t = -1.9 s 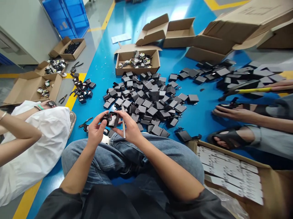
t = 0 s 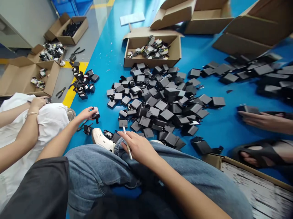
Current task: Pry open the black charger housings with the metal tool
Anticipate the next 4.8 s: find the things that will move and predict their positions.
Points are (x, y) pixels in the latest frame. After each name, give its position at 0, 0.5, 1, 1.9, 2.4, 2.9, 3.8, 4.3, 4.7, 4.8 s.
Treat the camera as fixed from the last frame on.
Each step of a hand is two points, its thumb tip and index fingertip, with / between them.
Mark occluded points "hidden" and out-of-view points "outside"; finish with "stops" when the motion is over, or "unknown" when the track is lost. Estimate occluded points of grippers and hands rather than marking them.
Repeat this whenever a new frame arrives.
slim metal prying tool: (127, 143) (135, 141) (138, 136) (180, 171) (180, 176) (167, 172) (162, 154) (159, 146) (155, 141) (156, 141)
black charger housing: (95, 114) (127, 151) (133, 140) (114, 143) (121, 149) (125, 151) (125, 152) (128, 155) stops
left hand: (99, 110)/(98, 112) (113, 122)/(123, 129) (113, 131)/(114, 123) (120, 141)/(115, 123) (123, 147)/(120, 128) (127, 150)/(123, 130) (127, 150)/(124, 134) (127, 153)/(127, 138) stops
right hand: (123, 142)/(118, 133) (121, 146)/(119, 127) (121, 139)/(125, 120) (153, 150)/(139, 138) (148, 151)/(145, 157) (143, 147)/(147, 160) (138, 139)/(145, 153) (137, 137)/(147, 152) (136, 135)/(144, 150) (139, 133)/(146, 149)

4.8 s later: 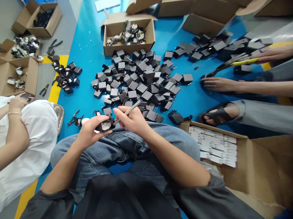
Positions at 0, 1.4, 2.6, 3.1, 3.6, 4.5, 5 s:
slim metal prying tool: (128, 112) (137, 126) (134, 123) (133, 132) (133, 133) (129, 139) (124, 132)
black charger housing: (106, 126) (103, 125) (106, 121) (103, 121) (104, 122) (105, 121) (105, 120)
left hand: (110, 131)/(110, 118) (107, 130)/(106, 117) (110, 125)/(107, 112) (108, 127)/(104, 112) (109, 128)/(108, 112) (109, 127)/(109, 113) (109, 124)/(109, 112)
right hand: (114, 108)/(122, 121) (118, 121)/(118, 123) (119, 115)/(123, 121) (110, 126)/(113, 128) (110, 128)/(113, 130) (110, 126)/(113, 133) (110, 120)/(112, 125)

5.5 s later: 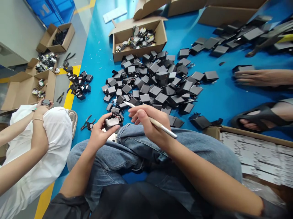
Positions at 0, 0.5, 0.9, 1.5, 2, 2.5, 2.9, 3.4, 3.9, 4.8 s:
slim metal prying tool: (152, 120) (139, 122) (138, 124) (135, 121) (130, 131) (122, 130) (125, 124) (124, 130) (137, 140) (143, 142)
black charger housing: (112, 122) (92, 105) (83, 97) hidden hidden hidden hidden hidden hidden hidden
black charger housing: (107, 99) (107, 99) (107, 99) (104, 97) (105, 128) (107, 139) (109, 131) (105, 132) (92, 134) (101, 133)
left hand: (118, 126)/(112, 114) (95, 109)/(93, 103) (87, 98)/(84, 95) (106, 100)/(103, 94) (112, 137)/(104, 115) (104, 125)/(108, 120) (105, 122)/(103, 111) (119, 128)/(112, 116) (108, 129)/(99, 118) (115, 133)/(107, 121)
right hand: (137, 111)/(128, 113) (126, 116)/(123, 118) (127, 115)/(124, 118) (126, 115)/(124, 117) (117, 135)/(111, 118) (122, 132)/(108, 121) (117, 126)/(112, 113) (118, 130)/(111, 116) (125, 134)/(113, 128) (125, 131)/(122, 135)

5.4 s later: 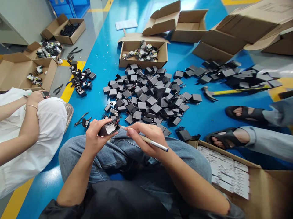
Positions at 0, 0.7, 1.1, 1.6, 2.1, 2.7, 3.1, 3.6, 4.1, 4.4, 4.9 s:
slim metal prying tool: (144, 138) (141, 142) (139, 149) (145, 147) (145, 148) (147, 144) (145, 134) (156, 141) (150, 142) (149, 141) (147, 138)
black charger housing: (109, 128) (111, 129) (111, 129) (113, 129) (114, 131) (118, 132) (120, 134) (119, 132) (121, 132) (122, 131) (123, 130)
left hand: (116, 131)/(111, 120) (115, 131)/(111, 120) (115, 131)/(111, 120) (118, 132)/(111, 121) (119, 134)/(113, 124) (121, 137)/(117, 125) (123, 140)/(119, 126) stops
right hand: (129, 129)/(128, 134) (127, 131)/(126, 136) (126, 134)/(124, 138) (130, 132)/(130, 140) (129, 133)/(132, 143) (131, 134)/(137, 143) (130, 129)/(137, 141) (134, 134)/(134, 136) (129, 137)/(130, 139) (129, 137)/(129, 138) (128, 134)/(129, 137)

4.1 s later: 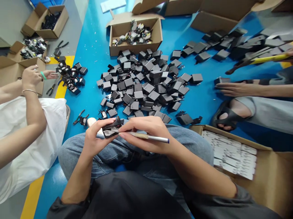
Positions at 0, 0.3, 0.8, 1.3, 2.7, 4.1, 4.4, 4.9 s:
slim metal prying tool: (143, 136) (142, 134) (140, 131) (135, 134) (144, 115) (133, 110) (129, 106) (124, 109)
black charger housing: (111, 129) (112, 128) (112, 127) (111, 126) (87, 117) (76, 93) stops
black charger housing: hidden hidden hidden hidden hidden (106, 89) (116, 102) (112, 111)
left hand: (117, 135)/(113, 121) (117, 134)/(114, 121) (117, 133)/(114, 121) (116, 131)/(113, 119) (93, 118)/(86, 111) (106, 94)/(106, 84) (116, 110)/(120, 91) (116, 115)/(104, 98)
right hand: (120, 133)/(122, 135) (120, 132)/(121, 133) (120, 129)/(121, 132) (118, 127)/(119, 130) (126, 110)/(127, 114) (125, 105)/(122, 105) (121, 115)/(119, 98) (114, 119)/(115, 103)

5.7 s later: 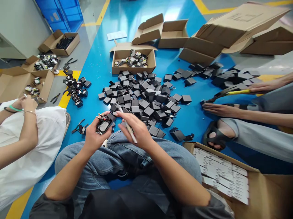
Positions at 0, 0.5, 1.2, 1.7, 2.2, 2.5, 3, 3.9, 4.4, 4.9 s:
slim metal prying tool: (128, 127) (143, 139) (142, 133) (141, 129) (138, 132) (167, 138) (151, 141) (143, 130) (151, 132) (155, 136)
black charger housing: (105, 124) (105, 125) (108, 126) (109, 128) (109, 127) (107, 125) (110, 128) stops
left hand: (112, 126)/(108, 113) (112, 128)/(108, 116) (115, 131)/(111, 119) (116, 135)/(111, 122) (117, 133)/(111, 122) (115, 133)/(109, 121) (117, 136)/(111, 122) stops
right hand: (121, 126)/(115, 113) (127, 130)/(124, 130) (127, 124)/(124, 129) (125, 122)/(124, 129) (124, 124)/(125, 131) (139, 125)/(133, 132) (131, 127)/(129, 136) (126, 123)/(128, 133) (132, 123)/(133, 133) (131, 124)/(131, 135)

